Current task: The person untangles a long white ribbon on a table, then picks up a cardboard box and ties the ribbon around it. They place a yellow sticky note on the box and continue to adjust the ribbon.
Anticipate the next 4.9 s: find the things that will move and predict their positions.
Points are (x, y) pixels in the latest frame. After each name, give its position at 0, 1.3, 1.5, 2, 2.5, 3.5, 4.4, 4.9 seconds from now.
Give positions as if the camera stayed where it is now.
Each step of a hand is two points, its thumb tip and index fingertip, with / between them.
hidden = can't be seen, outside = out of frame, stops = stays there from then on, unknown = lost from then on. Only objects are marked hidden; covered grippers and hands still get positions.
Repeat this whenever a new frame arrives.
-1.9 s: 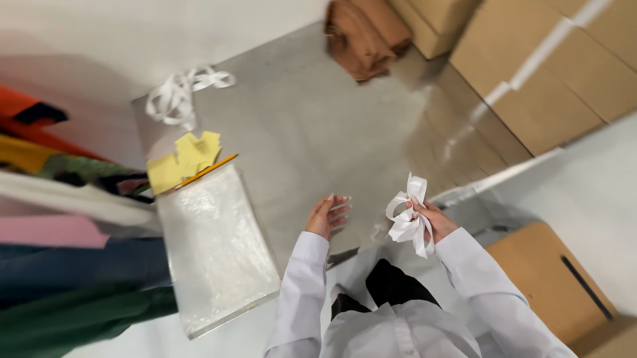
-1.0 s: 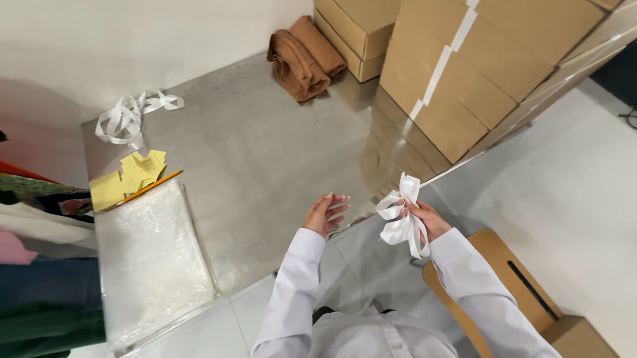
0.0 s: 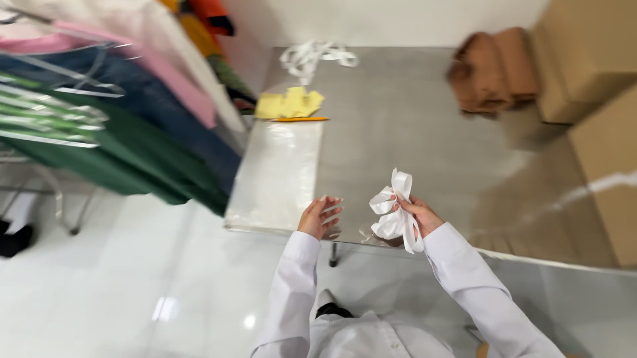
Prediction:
bundled white ribbon: (396, 211) (316, 147) (305, 137) (287, 95) (290, 92) (298, 77) stops
loosely looped white ribbon: (314, 58) (314, 58) (314, 58) (314, 58) (314, 58) (361, 50) (362, 48) (356, 46)
left hand: (324, 198)/(332, 200) (256, 159)/(263, 159) (263, 147)/(266, 147) (296, 95)/(290, 100) (293, 99)/(290, 100) (296, 84)/(292, 82) (300, 86)/(299, 75) (297, 86)/(287, 72)
right hand: (398, 198)/(393, 191) (311, 134)/(314, 130) (300, 127)/(302, 124) (284, 84)/(284, 87) (294, 64)/(293, 60) (348, 53)/(343, 46) (340, 66)/(339, 61) (320, 56)/(320, 58)

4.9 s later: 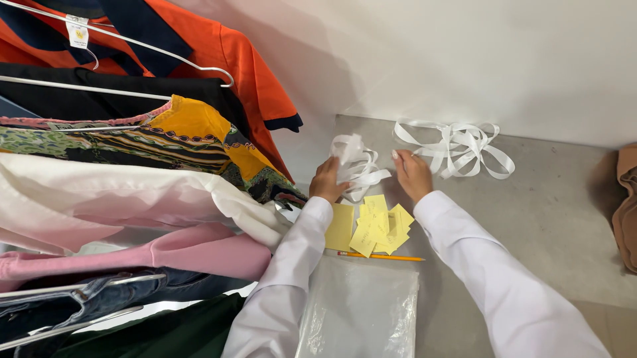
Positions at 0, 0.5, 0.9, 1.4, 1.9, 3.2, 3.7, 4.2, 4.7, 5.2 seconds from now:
bundled white ribbon: (358, 167) (356, 166) (355, 165) (358, 162) (363, 169) (349, 178) stops
left hand: (351, 184)/(337, 158) (348, 177)/(330, 166) (345, 170)/(327, 160) (348, 157)/(340, 137) (354, 161)/(355, 155) (419, 335)/(420, 326) outside outside outside unknown
right hand: (396, 156)/(394, 155) (401, 153)/(394, 157) (398, 155)/(390, 159) (401, 159)/(395, 159) (402, 174)/(397, 173) outside outside outside unknown

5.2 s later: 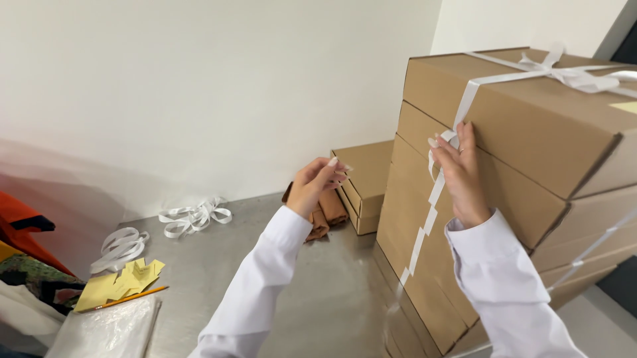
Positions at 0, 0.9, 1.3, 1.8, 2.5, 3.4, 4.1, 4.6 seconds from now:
flat cardboard box: (527, 109) (544, 112) (535, 118) (520, 115) (312, 129) (273, 308) (267, 293) (272, 296)
long white wrapping ribbon: (545, 70) (545, 70) (532, 76) (506, 79) (294, 114) (273, 298) (266, 288) (270, 291)
yellow sticky note: (626, 106) (626, 106) outside outside (393, 133) (332, 293) (321, 283) (323, 286)
left hand: (337, 160)/(344, 167) (414, 107)/(414, 121) (440, 68)/(418, 112) (423, 77)/(400, 110) (229, 185)/(237, 189) (241, 355)/outside (225, 357)/outside (236, 329)/(220, 322)
right hand: (434, 149)/(469, 127) (438, 131)/(452, 114) (445, 123)/(451, 108) (424, 138)/(421, 128) (320, 231)/(308, 219) (350, 312)/(352, 319) (332, 302)/(336, 299) (325, 306)/(327, 286)

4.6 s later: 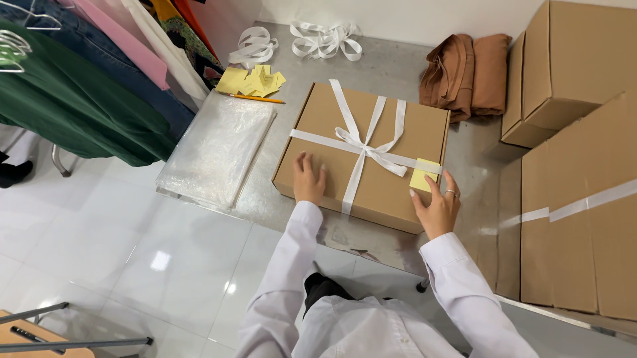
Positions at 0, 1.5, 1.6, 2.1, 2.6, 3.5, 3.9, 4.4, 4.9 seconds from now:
yellow sticky note: (425, 175) (427, 174) (427, 171) (425, 177) (394, 179) (329, 150) (282, 115) (264, 82) (258, 82)
left hand: (322, 167)/(311, 154) (328, 166)/(315, 155) (329, 166)/(315, 154) (328, 167)/(315, 155) (358, 171)/(358, 173) (324, 151)/(324, 151) (278, 120)/(279, 123) (263, 88)/(263, 93) (277, 90)/(273, 89)
right hand: (413, 193)/(426, 176) (431, 188)/(433, 175) (430, 185)/(429, 176) (431, 182)/(430, 176) (401, 191)/(399, 187) (331, 137)/(336, 126) (315, 106)/(317, 103) (335, 115)/(335, 111) (331, 114)/(331, 111)

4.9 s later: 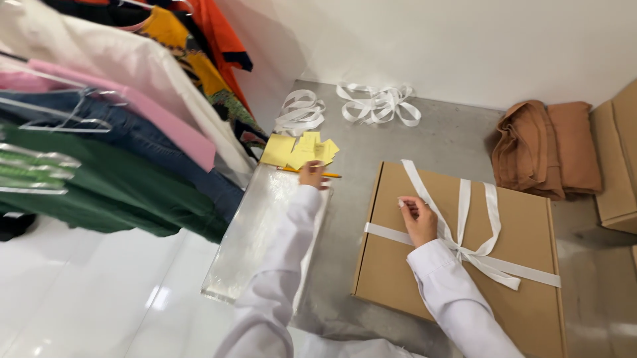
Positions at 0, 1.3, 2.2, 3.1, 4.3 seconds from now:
long white wrapping ribbon: (461, 252) (472, 266) (471, 253) (479, 259) (474, 274)
left hand: (325, 164)/(319, 161) (456, 271)/(459, 247) (456, 265)/(453, 237) (454, 267)/(464, 244) (431, 256)/(446, 241)
right hand: (402, 204)/(402, 199) (482, 280)/(482, 259) (476, 254)/(468, 237) (490, 269)/(485, 244) (580, 329)/(603, 302)

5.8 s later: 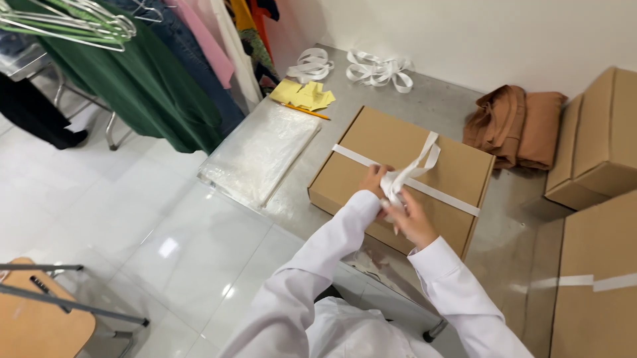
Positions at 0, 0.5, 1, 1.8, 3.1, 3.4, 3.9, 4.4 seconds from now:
long white wrapping ribbon: (396, 184) (398, 183) (406, 187) (390, 177) (419, 185) (412, 189) (402, 192) (404, 193)
left hand: (397, 185)/(394, 170) (339, 170)/(337, 175) (376, 173)/(370, 171) (376, 189)/(374, 180) (426, 155)/(420, 149) (438, 137)/(436, 122) (389, 175)/(382, 175) (375, 171)/(368, 173)
right hand: (385, 204)/(389, 189) (452, 190)/(448, 184) (478, 208)/(483, 194) (407, 221)/(409, 209) (448, 185)/(445, 181) (448, 186)/(450, 183) (442, 192)/(445, 194) (446, 198)/(452, 213)

